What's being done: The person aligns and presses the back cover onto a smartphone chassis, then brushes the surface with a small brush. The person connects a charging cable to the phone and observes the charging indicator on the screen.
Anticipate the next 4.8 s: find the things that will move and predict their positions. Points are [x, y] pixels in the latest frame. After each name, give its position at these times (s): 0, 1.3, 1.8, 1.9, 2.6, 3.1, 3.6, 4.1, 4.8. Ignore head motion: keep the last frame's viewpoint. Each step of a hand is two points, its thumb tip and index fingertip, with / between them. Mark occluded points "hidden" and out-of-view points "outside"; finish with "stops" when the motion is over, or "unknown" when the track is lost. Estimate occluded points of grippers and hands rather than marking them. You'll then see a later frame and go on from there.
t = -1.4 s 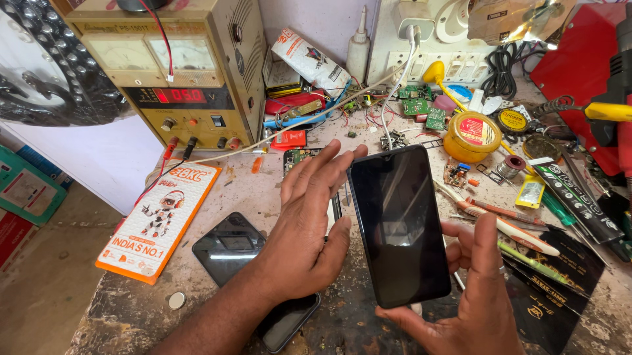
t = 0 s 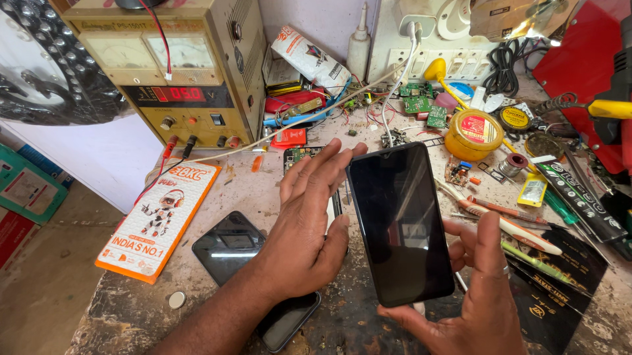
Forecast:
black smartphone with white charging cable: [400, 225] [399, 226] [399, 226] [399, 225] [400, 225] [400, 224] [400, 224] [397, 230] [388, 247]
right hand: [385, 308]/[494, 212] [385, 309]/[493, 214] [383, 307]/[496, 212] [384, 308]/[495, 212] [385, 308]/[495, 213] [386, 309]/[496, 215] [385, 307]/[496, 214] [386, 309]/[481, 208] [383, 325]/[448, 209]

